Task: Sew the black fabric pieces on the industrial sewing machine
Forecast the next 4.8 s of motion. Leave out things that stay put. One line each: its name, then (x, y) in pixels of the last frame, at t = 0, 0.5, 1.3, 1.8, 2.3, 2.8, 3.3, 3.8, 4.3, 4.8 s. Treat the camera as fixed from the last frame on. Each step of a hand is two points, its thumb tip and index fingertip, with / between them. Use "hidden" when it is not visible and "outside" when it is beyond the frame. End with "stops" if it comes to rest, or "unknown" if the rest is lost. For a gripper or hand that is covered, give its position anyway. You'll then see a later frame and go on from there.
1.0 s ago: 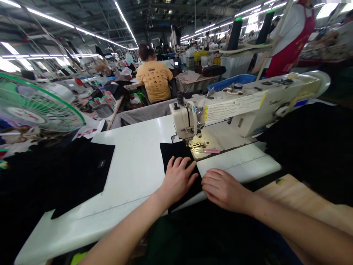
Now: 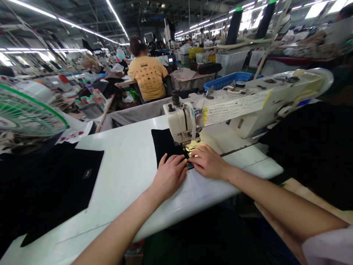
black fabric piece with small label: (168, 149) (164, 142) (157, 149) (155, 165) (167, 179) (189, 205) (204, 209) (250, 235) (206, 213) (208, 220)
left hand: (186, 168)/(189, 162) (181, 155)/(184, 152) (173, 169)/(170, 158) (143, 159)/(139, 159) (121, 162)/(130, 165) (172, 179)/(192, 187) (217, 241)/(203, 189) (205, 235)/(203, 192) (196, 218)/(200, 193) (201, 225)/(203, 190)
right hand: (192, 162)/(189, 163) (192, 161)/(190, 161) (245, 142)/(244, 140) unknown

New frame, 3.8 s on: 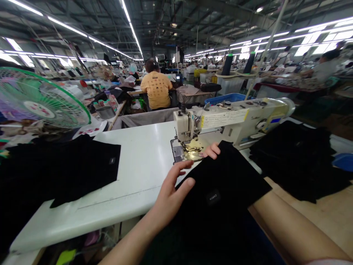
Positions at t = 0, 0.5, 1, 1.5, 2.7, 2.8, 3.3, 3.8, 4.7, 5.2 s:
black fabric piece with small label: (223, 191) (197, 182) (198, 187) (199, 188) (190, 184) (188, 184) (193, 183) (185, 183) (181, 179) (181, 179)
left hand: (195, 180)/(197, 166) (190, 184)/(194, 171) (193, 192)/(197, 170) (199, 170)/(198, 164) (170, 158)/(173, 161) (166, 159)/(170, 161) (177, 162)/(178, 152) (184, 152)/(184, 156) (181, 149)/(181, 152) (181, 149)/(182, 152)
right hand: (220, 145)/(216, 156) (210, 153)/(212, 152) (206, 166)/(210, 166) (205, 178)/(207, 171) (209, 172)/(208, 171) (209, 169)/(205, 168) (203, 165)/(199, 157) (192, 169)/(190, 161) (190, 165)/(185, 163) (190, 165)/(185, 163)

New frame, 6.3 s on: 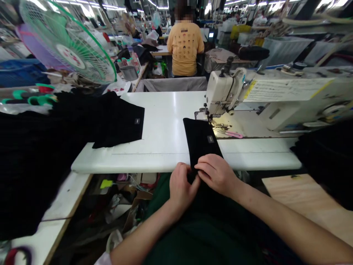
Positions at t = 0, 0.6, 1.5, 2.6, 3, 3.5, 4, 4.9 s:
black fabric piece with small label: (201, 142) (200, 141) (201, 145) (203, 139) (204, 137) (201, 136) (197, 129) (194, 109)
left hand: (194, 174)/(192, 175) (188, 170)/(191, 176) (186, 169)/(192, 180) (216, 167)/(219, 165) (218, 163)/(218, 163) (212, 150)/(218, 142) (210, 136)/(212, 130) (207, 126)/(208, 125)
right hand: (200, 169)/(196, 170) (201, 169)/(194, 168) (222, 161)/(221, 157) (222, 159)/(223, 167) (228, 163)/(223, 159) (223, 163)/(218, 164) (218, 147)/(214, 147) (212, 128)/(210, 129)

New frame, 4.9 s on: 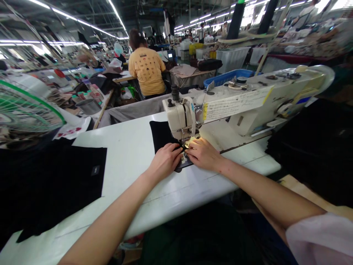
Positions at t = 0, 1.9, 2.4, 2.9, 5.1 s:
black fabric piece with small label: (163, 138) hidden hidden hidden (350, 156)
black fabric piece with small label: (71, 183) (77, 185) (128, 198) (189, 213) (183, 180)
left hand: (182, 155)/(184, 150) (63, 172)/(55, 171) (187, 198)/(221, 207) (167, 186)/(181, 186) (132, 198)/(141, 195)

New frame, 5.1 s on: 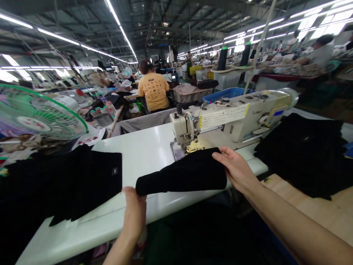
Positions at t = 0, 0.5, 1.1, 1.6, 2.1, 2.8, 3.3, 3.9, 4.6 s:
black fabric piece with small label: (185, 173) (178, 179) (183, 178) (218, 196) (213, 197) (191, 189) (202, 202) (184, 192) (184, 183)
left hand: (149, 178)/(153, 181) (152, 177)/(153, 179) (136, 180)/(131, 181) (211, 172)/(219, 161) (206, 168)/(211, 167) (155, 167)/(155, 164) (196, 164)/(199, 167) (183, 159)/(184, 163) (181, 152)/(182, 155)
right hand: (213, 154)/(215, 153) (209, 165)/(211, 153) (211, 167)/(212, 167) (219, 167)/(218, 164) (215, 174)/(214, 172) (214, 163)/(208, 157) (200, 166)/(199, 157) (200, 186)/(209, 190) (191, 172)/(187, 165)

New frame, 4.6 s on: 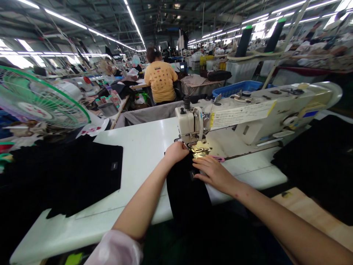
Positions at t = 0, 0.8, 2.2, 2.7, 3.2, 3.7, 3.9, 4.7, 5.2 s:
black fabric piece with small label: (186, 185) (186, 183) (177, 184) (178, 183) (184, 181) (184, 183) (184, 181) (185, 175) (183, 172)
left hand: (186, 151)/(186, 154) (184, 148)/(185, 152) (172, 227)/(174, 236) (172, 226)/(173, 247) (170, 222)/(182, 240) (175, 223)/(186, 241) (170, 221)/(178, 244) (203, 202)/(204, 206) (202, 190)/(202, 175)
right hand: (195, 175)/(191, 166) (194, 173)/(190, 165) (181, 221)/(173, 220) (180, 229)/(172, 225) (211, 196)/(207, 189) (209, 193)/(212, 204) (209, 197)/(212, 207) (214, 195)/(213, 202) (210, 204)/(208, 207)

